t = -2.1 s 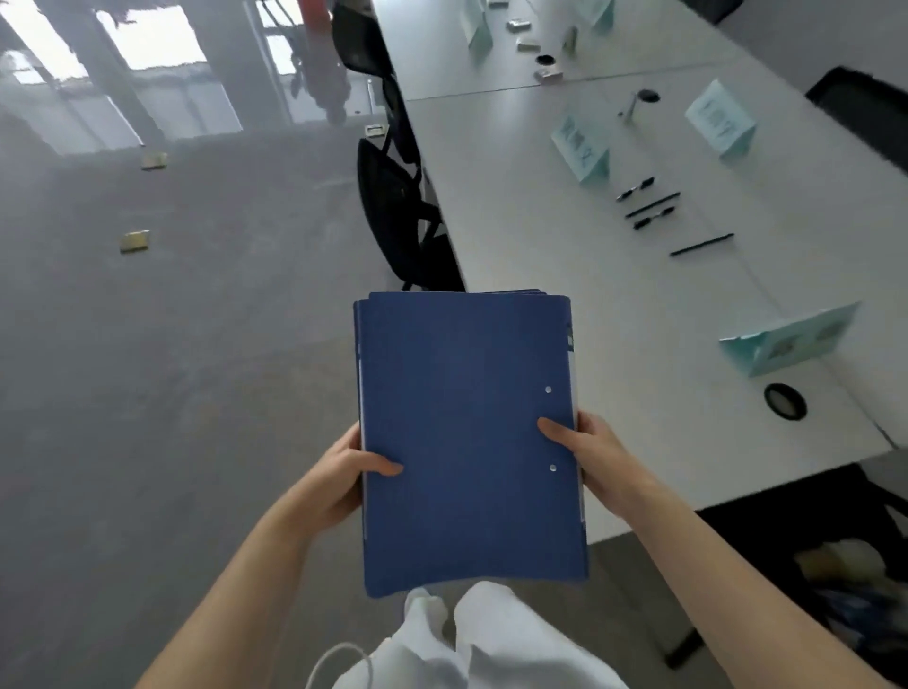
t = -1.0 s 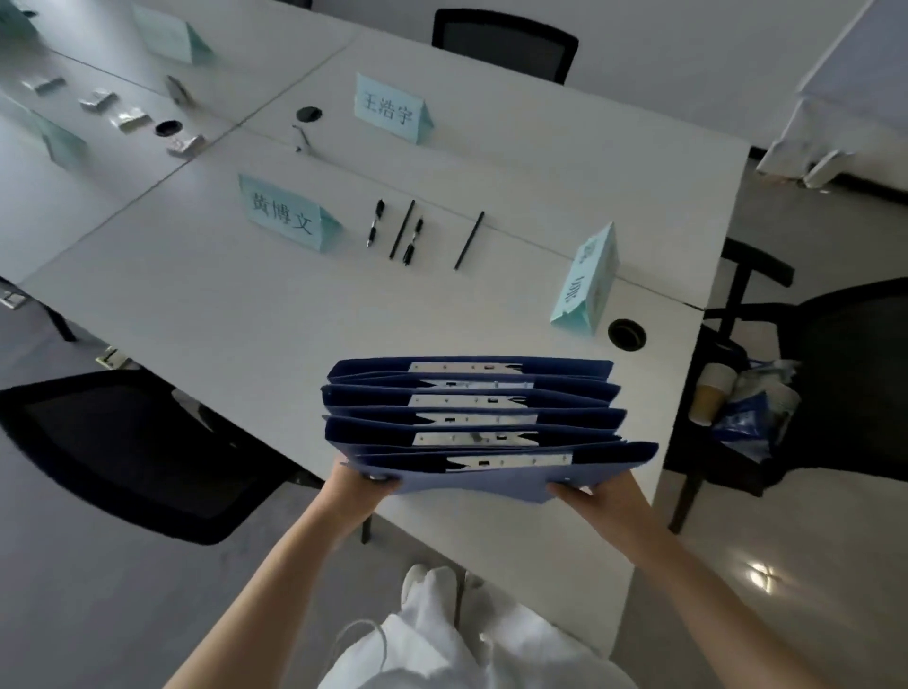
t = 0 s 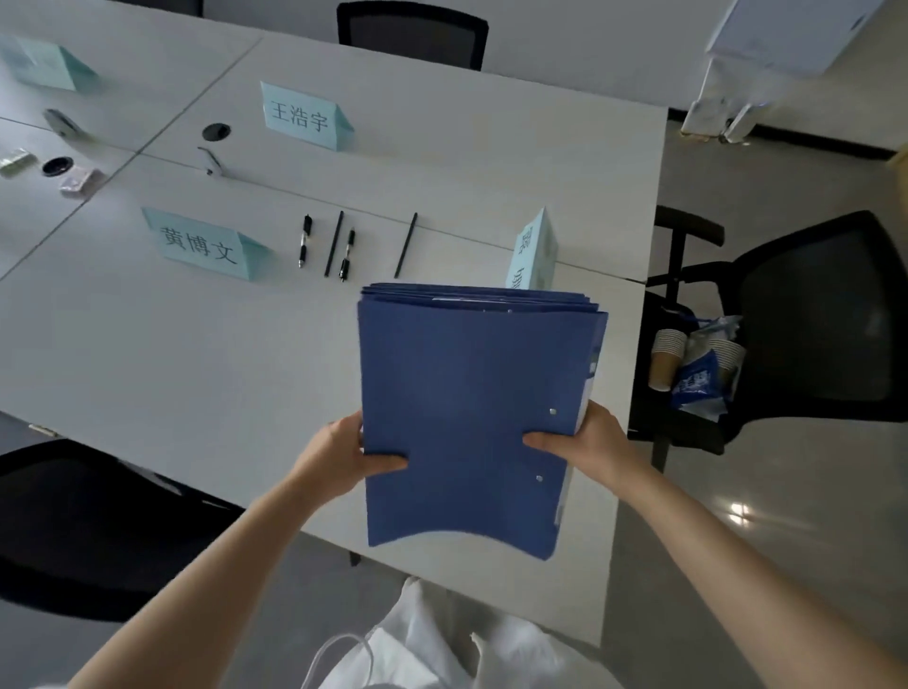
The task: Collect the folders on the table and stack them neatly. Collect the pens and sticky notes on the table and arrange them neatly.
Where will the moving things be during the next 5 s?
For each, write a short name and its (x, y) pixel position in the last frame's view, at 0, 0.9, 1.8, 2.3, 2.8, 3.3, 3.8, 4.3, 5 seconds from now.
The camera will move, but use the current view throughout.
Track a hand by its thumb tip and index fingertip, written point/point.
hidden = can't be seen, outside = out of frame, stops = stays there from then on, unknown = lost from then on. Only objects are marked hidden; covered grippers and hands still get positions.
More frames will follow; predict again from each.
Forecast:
stack of blue folders: (474, 415) (476, 476) (530, 476) stops
black click pen: (305, 240) (305, 240) (305, 240) (305, 240) (305, 240) (305, 240) (297, 228) (289, 241) (63, 369)
black click pen: (348, 254) (348, 254) (348, 254) (348, 254) (348, 254) (333, 240) (316, 234) (297, 251) (101, 366)
dark teal pencil: (333, 243) (333, 243) (333, 243) (333, 243) (333, 243) (333, 219) (318, 243) (327, 251) (152, 350)
dark teal pencil: (406, 244) (406, 244) (406, 244) (406, 244) (405, 244) (392, 245) (337, 223) (330, 241) (168, 343)
left hand: (404, 465)/(394, 431) (429, 473)/(415, 434) (290, 394)/(310, 389) (315, 273)/(324, 273) (337, 247)/(342, 244) (325, 243)/(321, 244) (309, 237)/(296, 244) (290, 247)/(286, 258) (78, 360)/(79, 374)
right hand: (524, 439)/(534, 400) (528, 470)/(556, 471) (459, 403)/(488, 377) (397, 276)/(409, 271) (397, 227)/(413, 238) (381, 237)/(394, 244) (321, 233)/(341, 243) (323, 248)/(332, 258) (152, 355)/(152, 362)

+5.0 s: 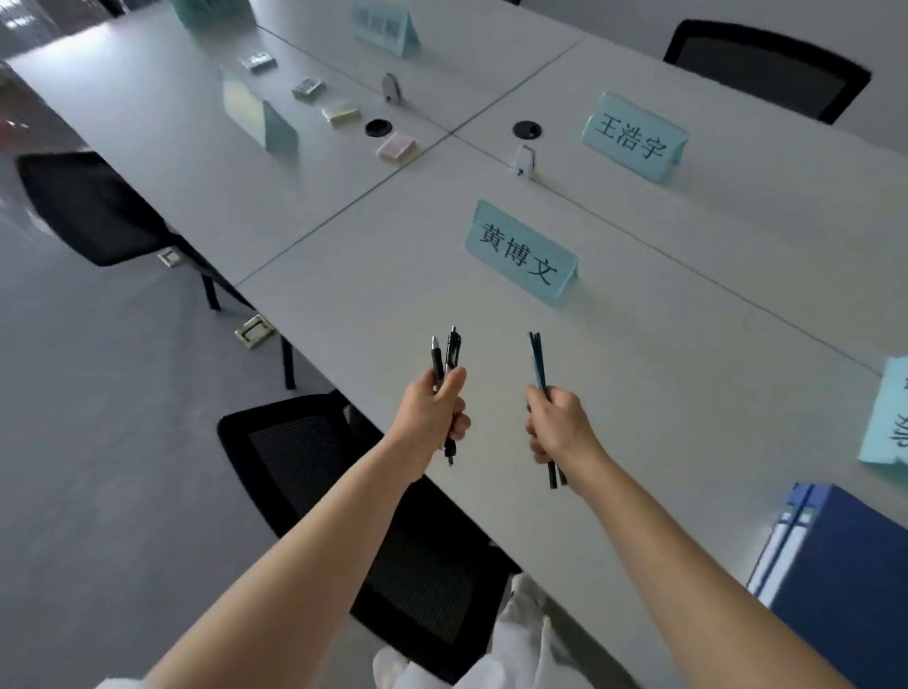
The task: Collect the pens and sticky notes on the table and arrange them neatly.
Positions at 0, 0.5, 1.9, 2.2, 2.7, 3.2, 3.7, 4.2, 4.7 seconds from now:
black click pen: (438, 372) (146, 514) (161, 191) (227, 130) (336, 84) (354, 110) (291, 51) (261, 55) (267, 65)
black click pen: (453, 372) (209, 497) (209, 222) (271, 165) (361, 119) (374, 142) (313, 83) (279, 82) (284, 92)
dark teal pencil: (542, 391) (240, 475) (233, 191) (277, 133) (405, 111) (412, 130) (335, 57) (327, 66) (320, 71)
dark teal pencil: (542, 381) (244, 465) (240, 194) (282, 137) (409, 115) (414, 136) (336, 61) (326, 70) (319, 75)
yellow sticky note pad: (340, 112) (340, 112) (340, 112) (340, 112) (340, 112) (350, 111) (288, 48) (262, 55) (265, 63)
pink sticky note pad: (397, 146) (397, 146) (397, 146) (397, 146) (397, 146) (397, 143) (323, 69) (315, 80) (309, 85)
left hand: (461, 371)/(460, 388) (156, 506)/(169, 509) (164, 202)/(149, 199) (221, 141)/(212, 139) (322, 90)/(323, 86) (345, 117)/(338, 101) (290, 57)/(276, 46) (262, 58)/(249, 55) (265, 69)/(251, 61)
right hand: (531, 392)/(540, 406) (233, 496)/(221, 513) (226, 208)/(216, 206) (268, 152)/(262, 150) (382, 126)/(405, 136) (385, 141)/(415, 153) (310, 64)/(330, 83) (304, 75)/(331, 87) (298, 91)/(326, 88)

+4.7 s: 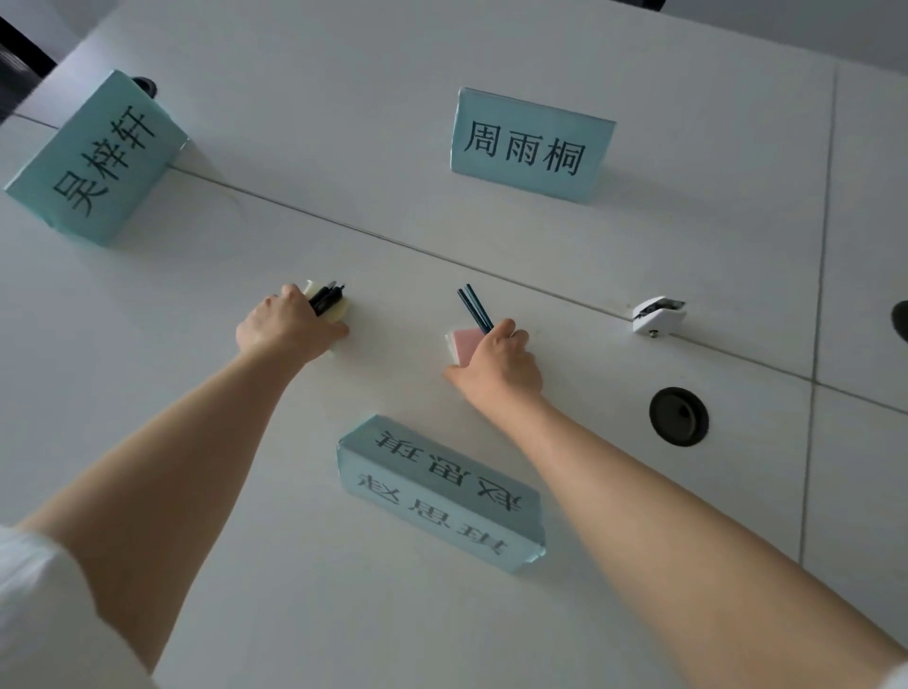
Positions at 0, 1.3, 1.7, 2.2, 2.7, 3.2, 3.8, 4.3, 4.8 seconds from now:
black click pen: (322, 298) outside outside outside outside outside outside outside outside
black click pen: (331, 300) outside outside outside outside outside outside outside outside
dark teal pencil: (481, 310) outside outside hidden hidden outside outside outside outside
dark teal pencil: (471, 311) outside outside hidden hidden outside outside outside outside
yellow sticky note pad: (328, 304) outside outside outside outside outside outside outside outside
pink sticky note pad: (468, 345) outside outside hidden hidden outside outside outside outside
pale green sticky note pad: (453, 349) outside outside hidden hidden outside outside outside outside
left hand: (341, 326)/(296, 310) outside outside unknown
right hand: (452, 367)/(501, 337) outside outside unknown

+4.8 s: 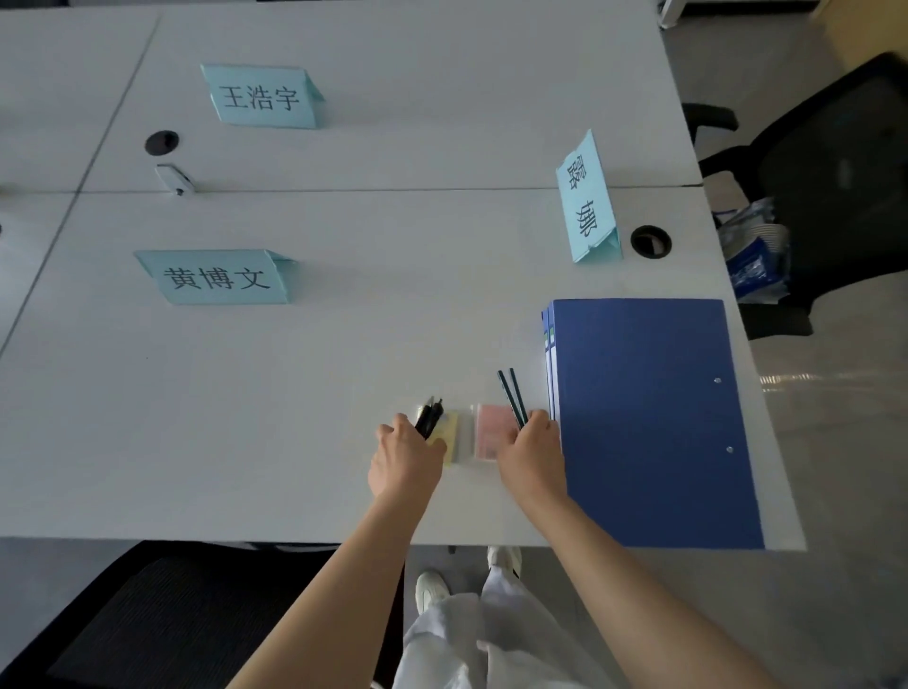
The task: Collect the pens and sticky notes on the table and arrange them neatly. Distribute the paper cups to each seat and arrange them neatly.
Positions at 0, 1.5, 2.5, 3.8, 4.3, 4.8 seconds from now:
black click pen: (424, 419) (529, 447) stops
black click pen: (433, 419) (532, 428) stops
dark teal pencil: (519, 398) (550, 438) hidden hidden hidden hidden
dark teal pencil: (509, 398) (554, 449) hidden hidden hidden hidden
stack of paper cups: hidden hidden outside (768, 212) (733, 234) (782, 195)
left hand: (431, 440)/(408, 434) (514, 487)/(527, 481) outside (745, 261)/(713, 262) (722, 285)/(687, 281) (773, 255)/(718, 229)
right hand: (520, 429)/(525, 428) (622, 495)/(606, 486) outside (748, 203)/(735, 201) (720, 234)/(727, 235) (758, 195)/(745, 202)

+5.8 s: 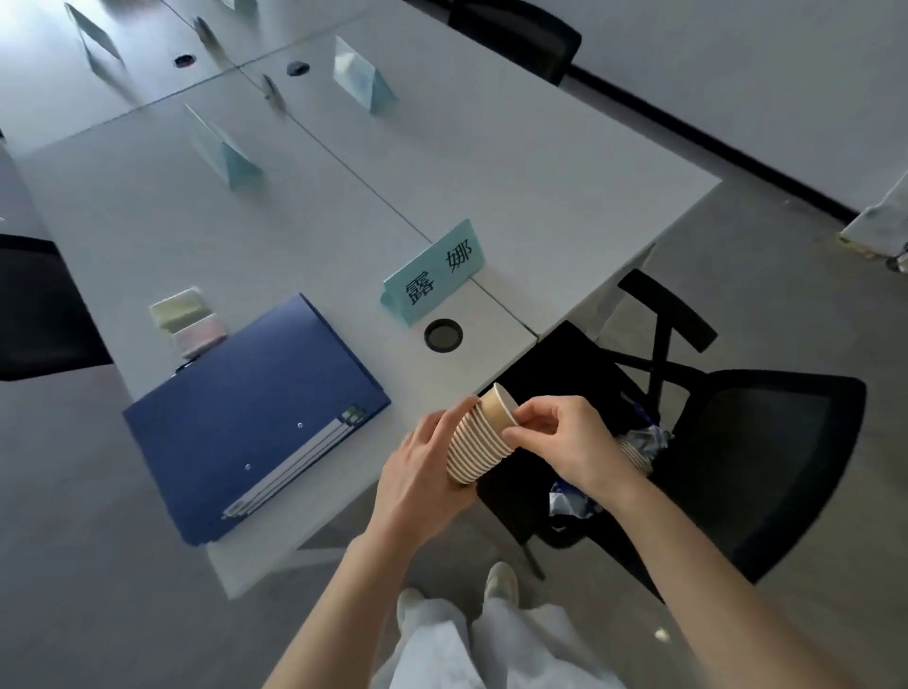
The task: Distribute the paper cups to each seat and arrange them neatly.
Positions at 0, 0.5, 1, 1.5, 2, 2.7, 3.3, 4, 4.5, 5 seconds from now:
stack of paper cups: (474, 443) (323, 389) (338, 369) (295, 412) outside outside outside outside outside outside
brown paper cup: (497, 409) (492, 349) (500, 329) (506, 326) (506, 326) (506, 326) hidden hidden hidden hidden
brown paper cup: hidden hidden hidden hidden hidden outside outside outside (120, 222) (130, 217)
left hand: (476, 483)/(473, 398) (367, 426)/(311, 356) (381, 417)/(316, 351) (353, 450)/(277, 387) (126, 627)/(38, 555) outside outside outside outside outside
right hand: (503, 434)/(508, 420) (498, 349)/(498, 344) (505, 339)/(501, 342) (393, 355)/(383, 331) (108, 562)/(107, 553) outside outside outside (79, 218)/(87, 223) outside

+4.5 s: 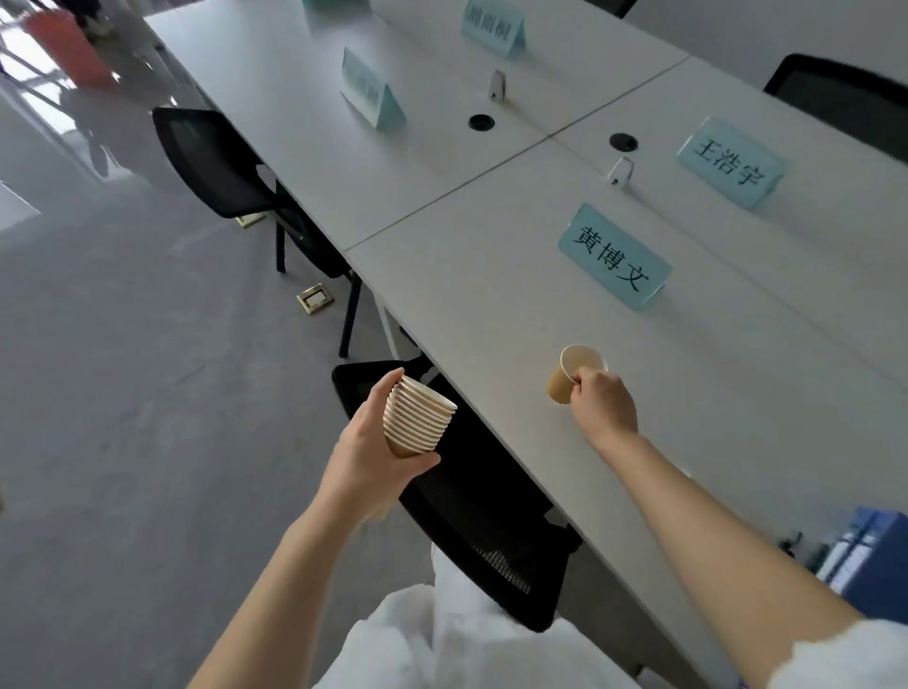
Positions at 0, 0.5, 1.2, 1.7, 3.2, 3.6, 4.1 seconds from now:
stack of paper cups: (416, 419) (395, 367) (179, 293) (142, 182) (24, 74) (34, 49) outside
brown paper cup: hidden hidden (198, 277) (185, 165) (293, 120) (293, 120) hidden
left hand: (435, 461)/(406, 371) (407, 407)/(386, 322) (182, 326)/(183, 265) (153, 211)/(138, 154) (30, 96)/(27, 50) (36, 67)/(35, 38) outside
right hand: (590, 391)/(582, 391) (501, 352)/(493, 351) (196, 289)/(192, 280) (194, 161)/(199, 157) (33, 65)/(29, 62) (33, 35)/(32, 32) outside

